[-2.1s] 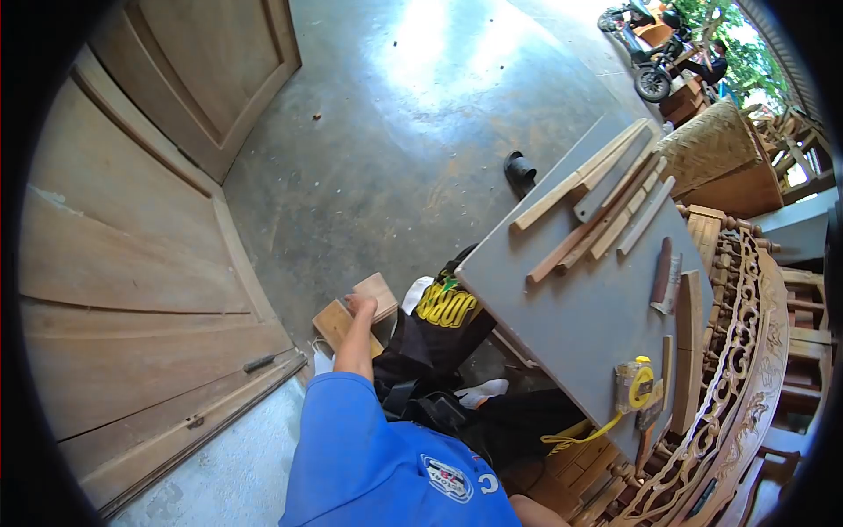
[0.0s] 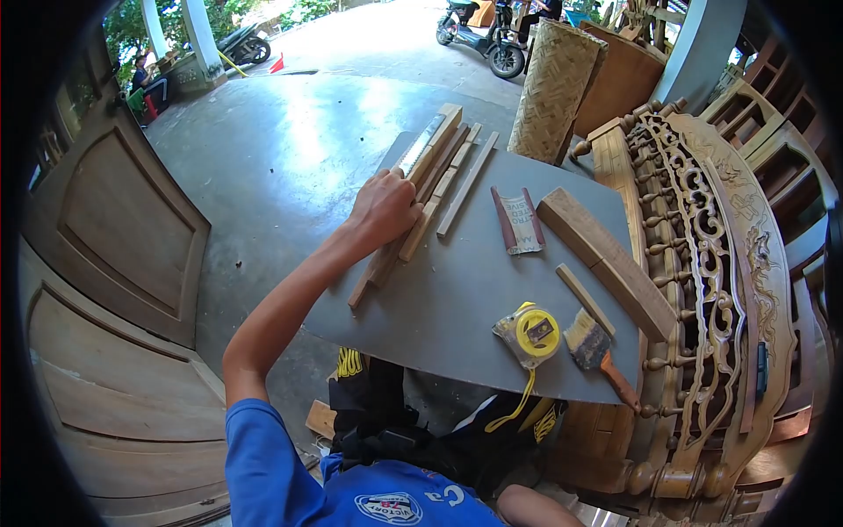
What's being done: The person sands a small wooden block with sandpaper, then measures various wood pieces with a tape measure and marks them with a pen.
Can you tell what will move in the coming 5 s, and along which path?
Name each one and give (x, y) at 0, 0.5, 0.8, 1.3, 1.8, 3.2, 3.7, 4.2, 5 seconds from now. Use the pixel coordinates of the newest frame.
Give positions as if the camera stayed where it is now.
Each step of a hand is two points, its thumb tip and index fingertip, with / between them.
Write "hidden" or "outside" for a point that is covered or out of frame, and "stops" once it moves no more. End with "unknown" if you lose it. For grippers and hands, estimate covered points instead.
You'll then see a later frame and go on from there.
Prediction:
long reddish wood strip: (408, 221) (408, 221) (408, 221) (408, 221) (408, 221) (382, 210) (395, 177) (442, 196) (480, 341)
dark brown wood strip: hidden hidden hidden (391, 149) (450, 187) (456, 191) stops
yellow tape measure: (531, 333) (531, 333) (531, 333) (531, 333) (531, 333) (528, 306) (496, 196) (504, 203) (506, 202)
blue pen: hidden hidden hidden (649, 459) (618, 460) (540, 345) (500, 223) (494, 189) (471, 226)
paintbrush with orange handle: (599, 358) (599, 358) (599, 358) (599, 358) (599, 358) (599, 358) (599, 358) (599, 358) (605, 376)

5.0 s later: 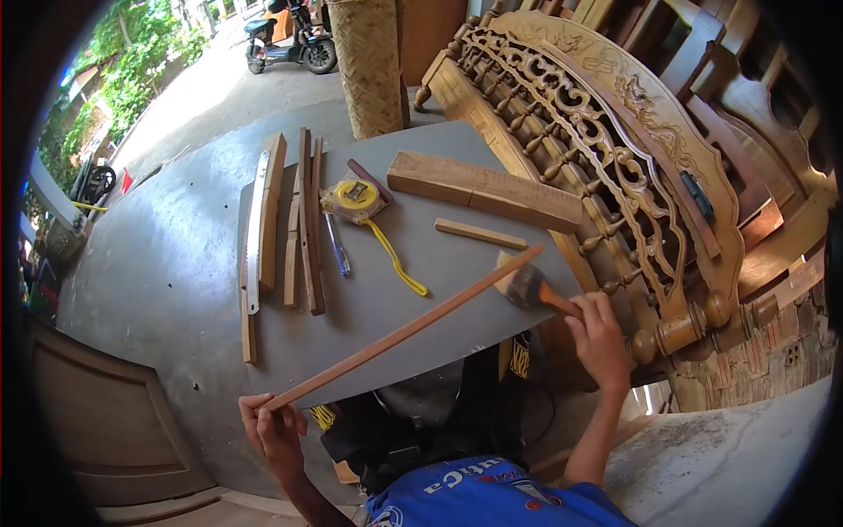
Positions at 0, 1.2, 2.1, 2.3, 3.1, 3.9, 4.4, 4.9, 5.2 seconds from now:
long reddish wood strip: (408, 329) (421, 310) (421, 310) (417, 311) (429, 296) (374, 287) (357, 256) stops
curled piece of sandpaper: (367, 179) (367, 178) (451, 337) (585, 270) (520, 267) (478, 244) (405, 254) (451, 247) (445, 245)
paintbrush with orange handle: (540, 291) (468, 176) stops
left hand: (260, 407)/(268, 397) (365, 162)/(348, 169) (411, 368)/(393, 333) (358, 347)/(351, 329) (369, 335)/(364, 321) (231, 323)/(275, 340) (208, 244)/(234, 285) (201, 259)/(233, 289) (207, 254)/(237, 282)
right hand: (576, 320)/(579, 305) (442, 249)/(457, 251) (441, 382)/(433, 340) (557, 277)/(570, 253) (467, 293)/(485, 244) (463, 266)/(460, 230) (401, 280)/(374, 232) (430, 272)/(420, 213) (427, 268)/(416, 209)

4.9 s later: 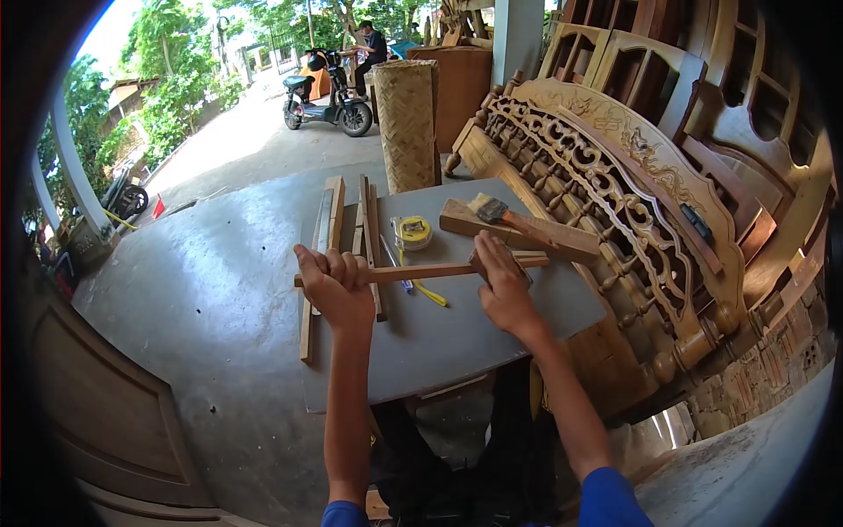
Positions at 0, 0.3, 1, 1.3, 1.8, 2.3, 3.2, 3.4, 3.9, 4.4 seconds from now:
long reddish wood strip: (421, 271) (424, 271) (413, 273) (413, 274) (416, 273) (407, 270) (397, 275) (396, 273) (387, 278) (383, 281)
curled piece of sandpaper: (498, 267) (494, 265) (457, 260) (468, 266) (473, 277) (449, 257) (452, 256) (453, 254) (465, 252) (427, 273)
left hand: (295, 246)/(321, 275) (298, 245)/(323, 272) (291, 248)/(314, 274) (286, 251)/(308, 276) (290, 247)/(312, 270) (282, 248)/(301, 268) (248, 272)/(286, 285) (247, 271)/(291, 286) stops
right hand: (481, 287)/(475, 238) (480, 283)/(473, 234) (459, 289)/(431, 249) (465, 291)/(445, 254) (470, 306)/(445, 269) (443, 280)/(426, 243) (452, 283)/(440, 246) (446, 281)/(433, 242) (461, 273)/(440, 236) (432, 296)/(398, 260)

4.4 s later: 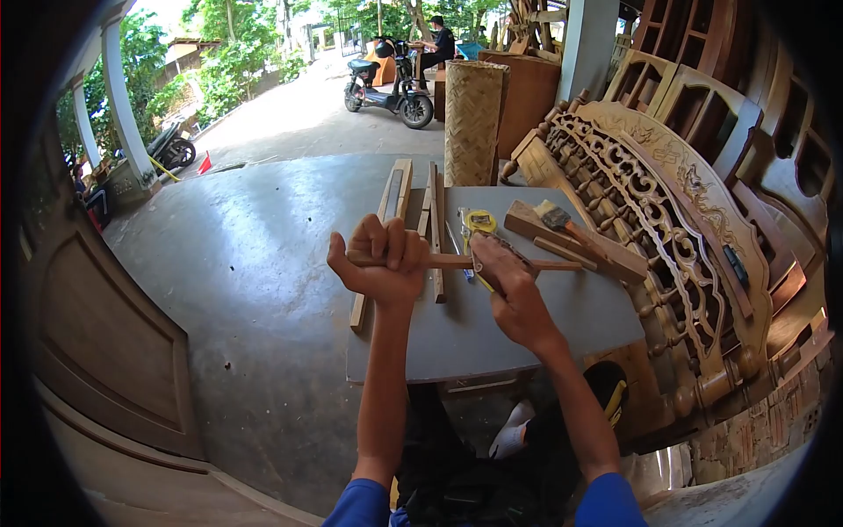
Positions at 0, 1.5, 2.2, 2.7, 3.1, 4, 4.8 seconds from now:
long reddish wood strip: (457, 262) (462, 259) (477, 259) (460, 261) (459, 180) (501, 149) (528, 169)
curled piece of sandpaper: (501, 262) (540, 258) (442, 272) (513, 264) (487, 224) (517, 214) (530, 217)
left hand: (326, 229)/(374, 252) (348, 225)/(370, 254) (344, 233)/(366, 252) (332, 226)/(349, 253) (321, 1)/(360, 55) outside/(461, 10) outside
right hand: (500, 285)/(476, 244) (530, 272)/(521, 234) (448, 296)/(420, 248) (504, 285)/(493, 242) (489, 253)/(474, 208) (517, 236)/(501, 205) (522, 244)/(519, 239)

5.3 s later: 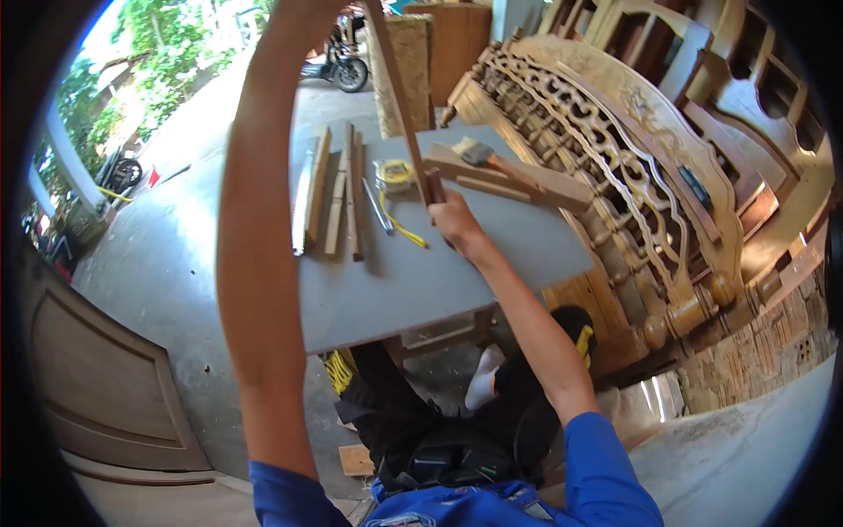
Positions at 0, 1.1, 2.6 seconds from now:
long reddish wood strip: (399, 99) (398, 74) (390, 91)
curled piece of sandpaper: (436, 188) (430, 172) (419, 113)
right hand: (426, 210)/(420, 204) (425, 191)/(419, 187) (407, 138)/(393, 116)

